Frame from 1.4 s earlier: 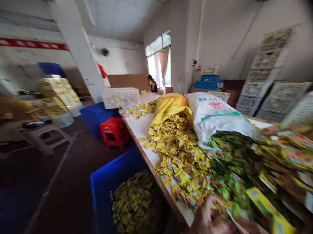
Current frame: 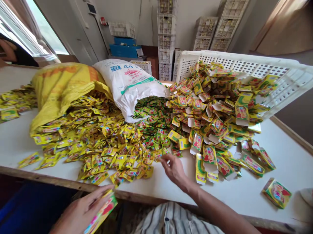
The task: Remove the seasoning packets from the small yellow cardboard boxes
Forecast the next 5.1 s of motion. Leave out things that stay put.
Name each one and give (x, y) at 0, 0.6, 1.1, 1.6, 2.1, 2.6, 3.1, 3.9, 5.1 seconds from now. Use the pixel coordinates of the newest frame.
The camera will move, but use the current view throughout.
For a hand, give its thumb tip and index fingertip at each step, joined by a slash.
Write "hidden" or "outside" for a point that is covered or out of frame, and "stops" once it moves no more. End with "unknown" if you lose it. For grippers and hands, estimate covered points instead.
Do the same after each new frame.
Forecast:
small yellow-green cardboard box: (209, 156) (209, 156) (209, 156) (209, 156) (209, 156) (209, 156) (200, 147) (164, 177) (160, 179)
yellow seasoning packet: hidden hidden (151, 171) (156, 166) (161, 174) (176, 171) (174, 168) (171, 161) hidden
green seasoning packet: hidden hidden (170, 170) (166, 169) (167, 169) (182, 168) (213, 162) (175, 157) hidden

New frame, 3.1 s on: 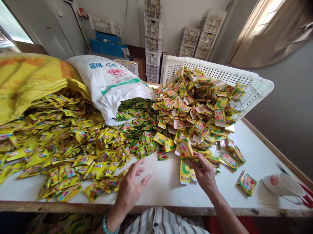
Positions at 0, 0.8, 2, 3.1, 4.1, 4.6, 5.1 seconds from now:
small yellow-green cardboard box: (184, 148) (147, 182) (144, 184) (142, 186) (142, 192) (138, 194) hidden
yellow seasoning packet: (159, 170) (156, 164) hidden hidden hidden hidden hidden
green seasoning packet: (196, 161) (160, 159) hidden hidden hidden hidden hidden
left hand: (151, 173)/(146, 160) (153, 182)/(151, 176) (151, 180)/(148, 171) (145, 174)/(138, 166) (142, 177)/(140, 171) (140, 177)/(138, 170) unknown
right hand: (188, 161)/(186, 160) (156, 161)/(155, 158) (150, 169)/(151, 171) (149, 170)/(147, 170) (148, 170)/(148, 174) (145, 182)/(139, 180) (156, 164)/(152, 161)

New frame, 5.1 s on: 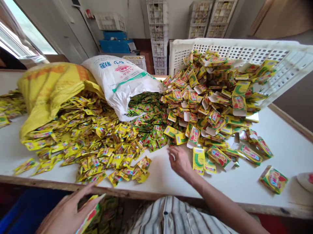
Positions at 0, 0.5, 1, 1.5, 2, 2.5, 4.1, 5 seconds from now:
small yellow-green cardboard box: (219, 157) (219, 157) (219, 157) (219, 157) (219, 157) (173, 175) (190, 178) (165, 177)
yellow seasoning packet: (144, 163) (148, 161) (161, 164) (163, 162) (185, 167) hidden (194, 173) (182, 164)
green seasoning packet: hidden (170, 160) (169, 162) (170, 159) (190, 165) hidden (189, 170) (167, 158)
right hand: (168, 157)/(163, 154) (171, 160)/(170, 156) (169, 161)/(172, 156) (171, 161)/(177, 164) (187, 163)/(191, 168) (178, 169)/(179, 171) (185, 164)/(188, 167) (164, 157)/(166, 157)

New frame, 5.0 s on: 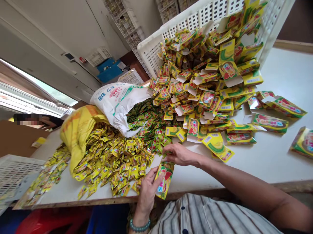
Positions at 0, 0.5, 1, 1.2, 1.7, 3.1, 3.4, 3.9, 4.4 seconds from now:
small yellow-green cardboard box: (164, 180) (170, 173) (167, 173) (170, 177) (166, 176) (159, 178) (161, 179) (163, 179) (158, 182)
yellow seasoning packet: (179, 162) (173, 159) (174, 160) (174, 161) (171, 157) hidden hidden hidden hidden
green seasoning packet: (166, 160) (175, 158) (176, 159) (176, 160) (172, 154) hidden hidden hidden hidden
left hand: (163, 174)/(163, 167) (170, 170)/(169, 165) (169, 172)/(166, 165) (170, 171)/(170, 164) (169, 169)/(168, 162) (158, 166)/(154, 163) (161, 166)/(157, 163) (164, 168)/(158, 164) (158, 169)/(155, 164)
right hand: (163, 160)/(166, 159) (172, 155)/(176, 158) (174, 157)/(177, 160) (172, 155)/(174, 156) (169, 155)/(168, 151) (162, 166)/(162, 161) (163, 166)/(164, 165) (162, 165)/(166, 166) (163, 167)/(162, 171)

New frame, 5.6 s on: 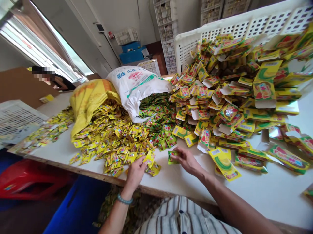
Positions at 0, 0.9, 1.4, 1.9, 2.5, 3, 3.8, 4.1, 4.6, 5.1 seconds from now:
small yellow-green cardboard box: (205, 138) (202, 128) (168, 163) (166, 169) (174, 174) (171, 177) (167, 178) (165, 180) (166, 180) (168, 180)
yellow seasoning packet: (149, 159) (171, 151) (184, 146) (182, 147) (178, 157) (171, 163) hidden hidden hidden hidden
green seasoning packet: (174, 157) (183, 149) (187, 145) (184, 145) (181, 156) (174, 161) hidden hidden hidden hidden
left hand: (149, 161)/(150, 158) (183, 142)/(178, 143) (168, 165)/(157, 157) (169, 170)/(172, 161) (180, 171)/(175, 163) (177, 167)/(172, 160) (167, 172)/(161, 162) (165, 174)/(160, 166) (167, 173)/(158, 164) (167, 174)/(163, 163)
right hand: (171, 156)/(172, 155) (204, 132)/(204, 131) (182, 144)/(184, 145) (182, 145)/(184, 143) (176, 160)/(174, 155) (175, 161)/(174, 158) (168, 163)/(168, 163) (166, 169)/(167, 171) (166, 167)/(168, 169) (170, 169)/(170, 173)

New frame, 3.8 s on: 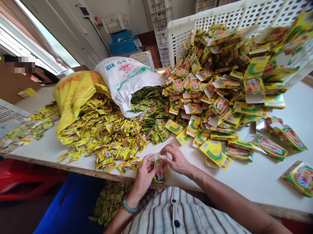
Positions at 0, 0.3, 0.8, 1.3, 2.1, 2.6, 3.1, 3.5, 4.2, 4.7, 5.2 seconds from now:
yellow seasoning packet: hidden hidden hidden hidden (143, 166) (143, 166) (143, 166) (143, 166) (154, 158) (161, 150) (167, 147)
green seasoning packet: hidden hidden hidden hidden hidden (164, 150) (166, 156) (169, 152) (167, 152) (170, 145) (173, 144)
left hand: (160, 165)/(154, 155) (158, 167)/(153, 159) (159, 166)/(151, 158) (160, 167)/(156, 156) (139, 157)/(142, 151) (158, 151)/(164, 147) (150, 157)/(147, 156) (145, 158)/(144, 156) (153, 153)/(149, 152) (161, 149)/(159, 144) (167, 151)/(165, 144)
right hand: (160, 157)/(161, 156) (159, 163)/(160, 164) (159, 161)/(161, 162) (162, 162)/(162, 166) (169, 149)/(166, 145) (169, 150)/(165, 143) (166, 159)/(168, 153) (169, 154)/(170, 155) (163, 151)/(168, 153) (167, 145)/(172, 146) (173, 139)/(176, 144)

